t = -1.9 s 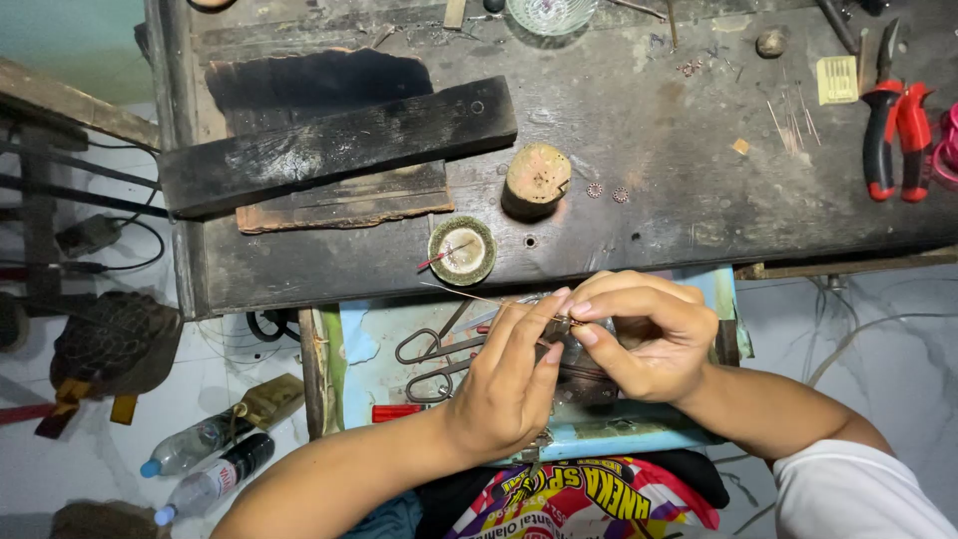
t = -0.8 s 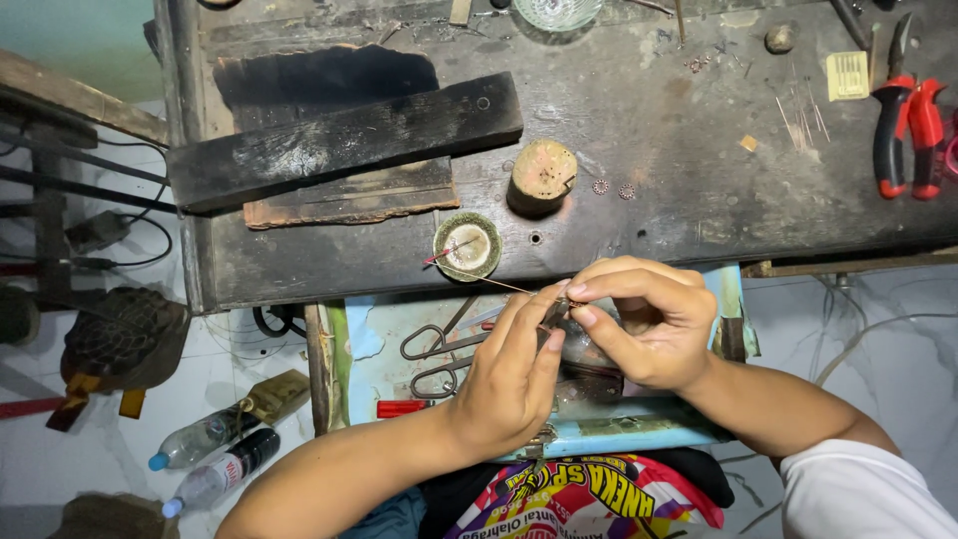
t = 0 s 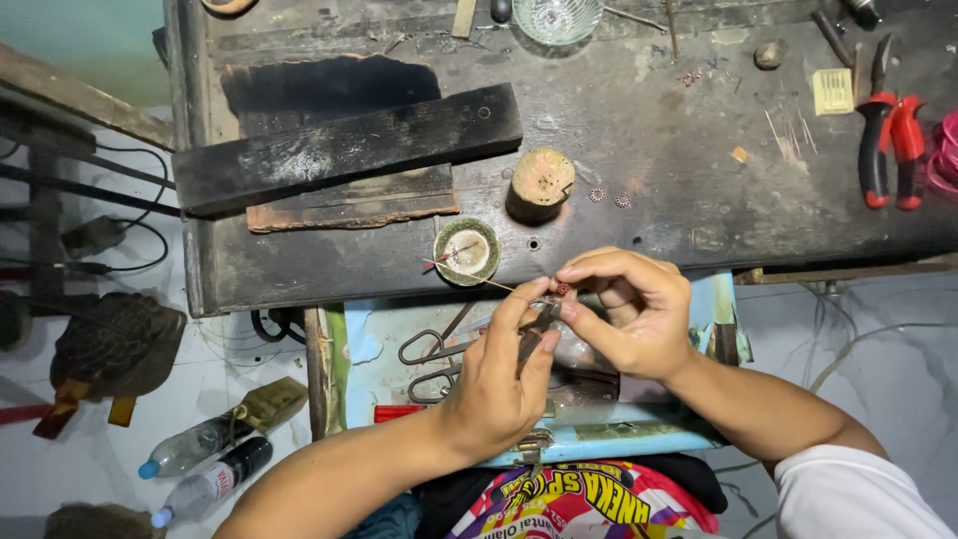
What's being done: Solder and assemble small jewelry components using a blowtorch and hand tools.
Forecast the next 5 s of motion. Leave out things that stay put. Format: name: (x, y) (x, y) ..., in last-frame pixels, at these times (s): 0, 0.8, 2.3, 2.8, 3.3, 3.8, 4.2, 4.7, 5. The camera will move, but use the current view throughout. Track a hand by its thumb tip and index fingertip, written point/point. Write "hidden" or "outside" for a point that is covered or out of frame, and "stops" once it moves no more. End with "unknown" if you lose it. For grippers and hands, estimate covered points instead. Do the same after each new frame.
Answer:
small red-handled pliers: (539, 317) (501, 303) (543, 387) (540, 393) (535, 369) (528, 368) (526, 371) (551, 381) (544, 384)
thin copper wire: (486, 281) (429, 246) (513, 327) (538, 327) (567, 292) (563, 292) (561, 296) (608, 190) (634, 198)
small coiled copper rosette: (560, 287) (550, 243) stops
left hand: (549, 342)/(537, 284) (521, 299)/(522, 287) (553, 383)/(550, 385) (550, 386)/(545, 391) (557, 390)/(568, 372) (557, 385)/(553, 376) (558, 390)/(554, 381) (544, 383)/(553, 366) (543, 427)/(548, 377)
right hand: (561, 303)/(566, 280) (558, 250)/(548, 237) (566, 401)/(580, 366) (565, 405)/(573, 387) (574, 375)/(585, 357) (560, 375)/(577, 361) (558, 378)/(572, 372) (596, 274)/(608, 261) (611, 263)/(623, 253)

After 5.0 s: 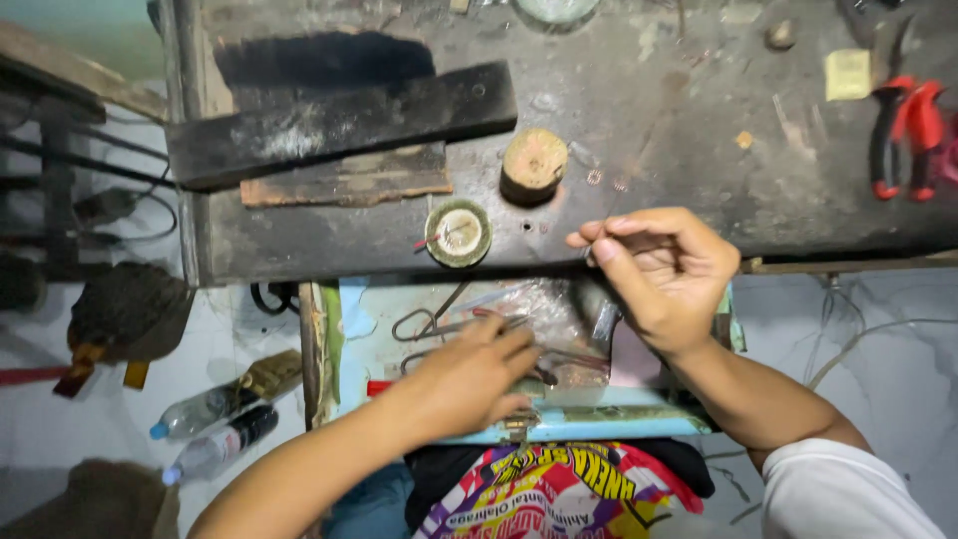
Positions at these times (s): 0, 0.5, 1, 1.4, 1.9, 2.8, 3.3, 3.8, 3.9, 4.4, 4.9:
thin copper wire: (626, 177) (581, 218) (538, 257) (539, 256) (543, 252) hidden hidden hidden hidden hidden hidden
metal shears with loop handles: (434, 332) (452, 338) (513, 346) (535, 331) (536, 329) (486, 329) (402, 323) stops
left hand: (530, 405)/(538, 356) (423, 358)/(414, 348) (506, 393)/(511, 374) (525, 384)/(513, 385) (527, 378)/(505, 391) (454, 357)/(440, 352) (483, 331)/(476, 313) (521, 287)/(522, 275) (516, 287)/(519, 280) (521, 288)/(529, 282) (490, 262)/(499, 264)
right hand: (600, 244)/(612, 233) (597, 244)/(612, 235) (597, 263)/(611, 256) (590, 269)/(603, 261) (593, 265)/(605, 261) (728, 166)/(728, 156) (584, 235)/(602, 206) (561, 280)/(580, 250) (555, 282)/(571, 262) (526, 279)/(540, 271) (564, 227)/(560, 194)

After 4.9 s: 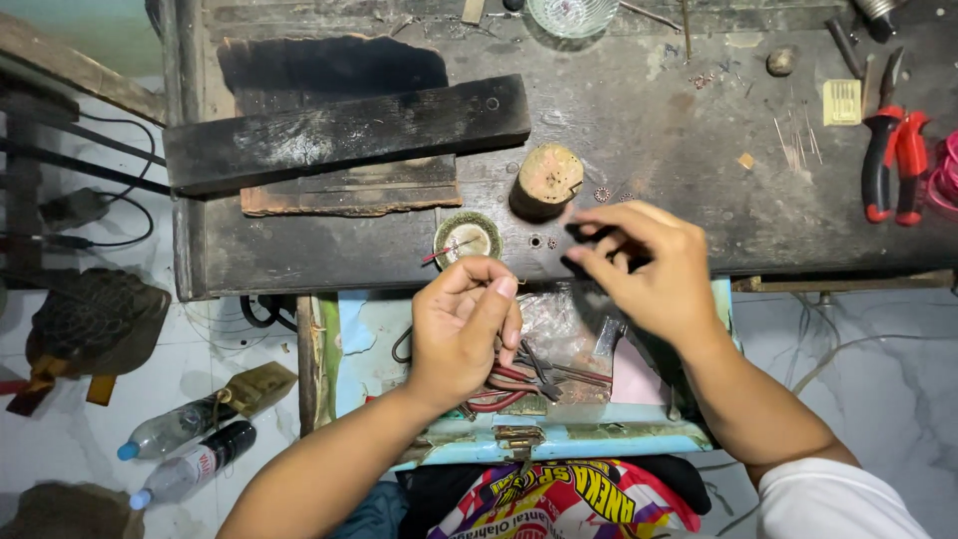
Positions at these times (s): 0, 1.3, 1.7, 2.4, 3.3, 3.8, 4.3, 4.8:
small coiled copper rosette: (551, 243) (549, 304) (547, 308) (553, 326) (557, 337) stops
left hand: (506, 282)/(514, 284) (537, 307)/(542, 316) (537, 308)/(541, 318) (544, 322)/(545, 327) (546, 334)/(544, 337) (556, 343)/(543, 321) (558, 342)/(556, 332) (551, 339)/(555, 337)
right hand: (577, 248)/(576, 216) (548, 304)/(553, 297) (546, 308)/(553, 303) (555, 321)/(567, 329) (559, 321)/(570, 343) (563, 329)/(573, 327) stops

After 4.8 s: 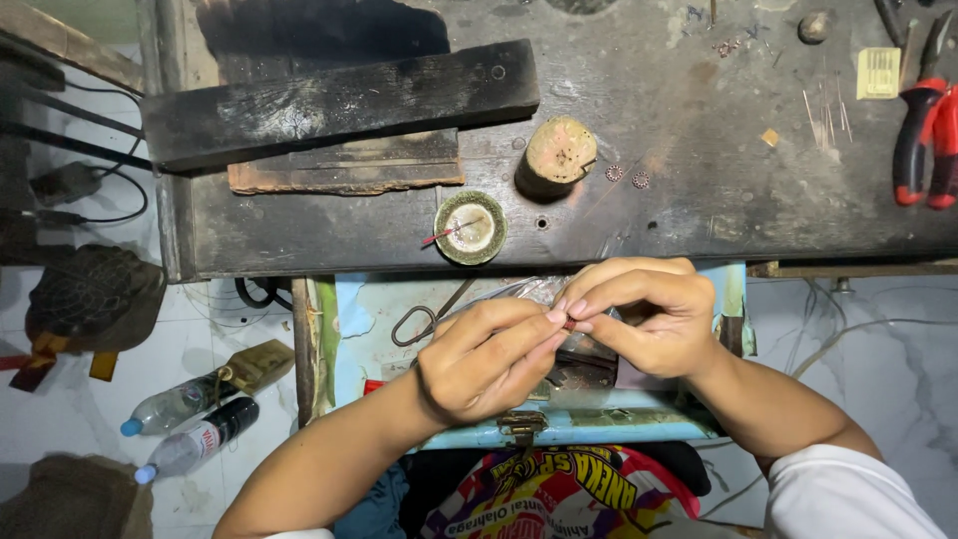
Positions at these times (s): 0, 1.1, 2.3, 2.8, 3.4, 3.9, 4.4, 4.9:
small coiled copper rosette: (569, 323) (571, 317) (554, 289) (563, 285) (561, 285) (552, 293) (548, 295) (549, 303)
left hand: (557, 328)/(561, 326) (556, 326)/(557, 311) (542, 307)/(549, 295) (526, 291)/(527, 287) (531, 297)/(532, 290) (534, 294)/(531, 271) (535, 292)/(527, 278) (537, 302)/(529, 290)
right hand: (572, 320)/(576, 317) (576, 314)/(582, 308) (556, 292)/(557, 284) (567, 288)/(567, 279) (555, 291)/(566, 279) (555, 294)/(563, 291) (554, 296)/(561, 297) (559, 310)/(559, 310)

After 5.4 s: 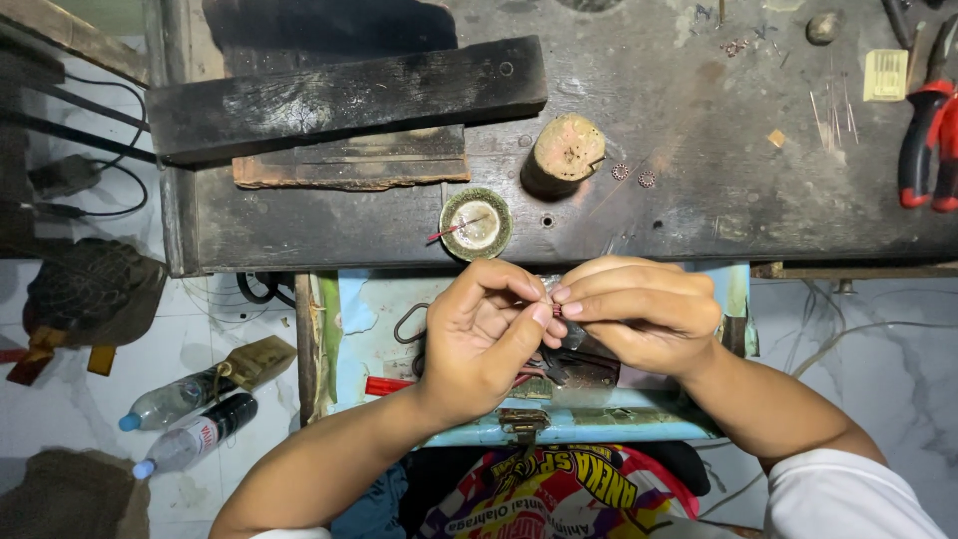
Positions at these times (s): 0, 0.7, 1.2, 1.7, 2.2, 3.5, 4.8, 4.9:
left hand: (546, 308)/(538, 296) (568, 318)/(566, 307) (566, 320)/(565, 309) (564, 323)/(563, 315) (565, 324)/(565, 311) (566, 321)/(562, 307) (556, 308)/(565, 300) (556, 307)/(565, 298)
right hand: (566, 312)/(566, 319) (578, 308)/(576, 307) (577, 313)/(578, 308) (577, 313)/(580, 314) (579, 313)/(583, 311) (576, 313)/(579, 308) (577, 303)/(577, 297) (581, 311)/(580, 297)

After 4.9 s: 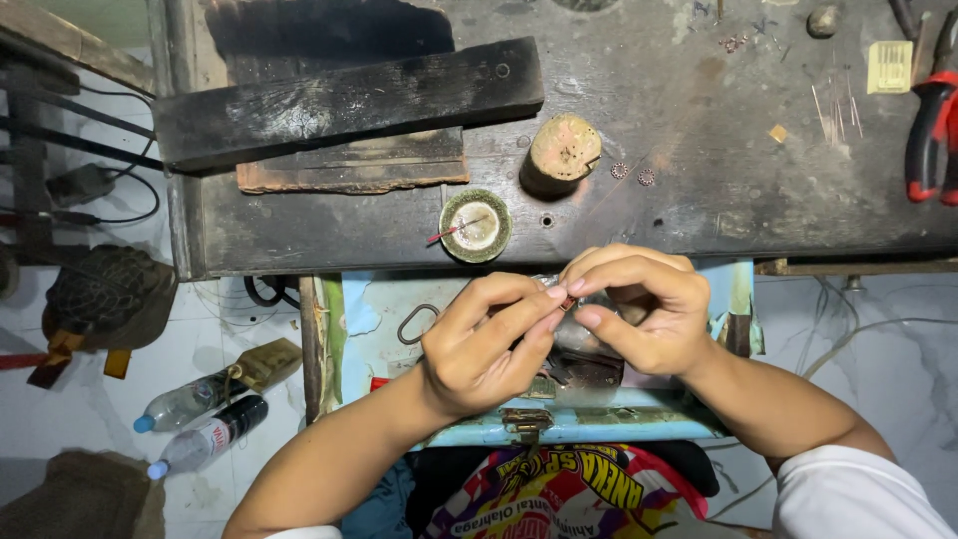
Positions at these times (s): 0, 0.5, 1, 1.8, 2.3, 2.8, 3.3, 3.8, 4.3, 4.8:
left hand: (552, 305)/(561, 297) (552, 306)/(553, 294) (551, 310)/(554, 304) (549, 314)/(553, 308) (549, 319)/(553, 315) (549, 320)/(553, 316) (551, 320)/(549, 308) (546, 317)/(549, 308) (548, 307)/(551, 306) (553, 317)/(558, 308)
right hand: (578, 309)/(577, 296) (573, 304)/(573, 299) (577, 304)/(576, 299) (566, 317)/(567, 306) (565, 317)/(569, 313) (565, 316)/(570, 313) (564, 312)/(568, 310) (565, 316)/(575, 307) (569, 314)/(569, 306) (569, 317)/(576, 311)

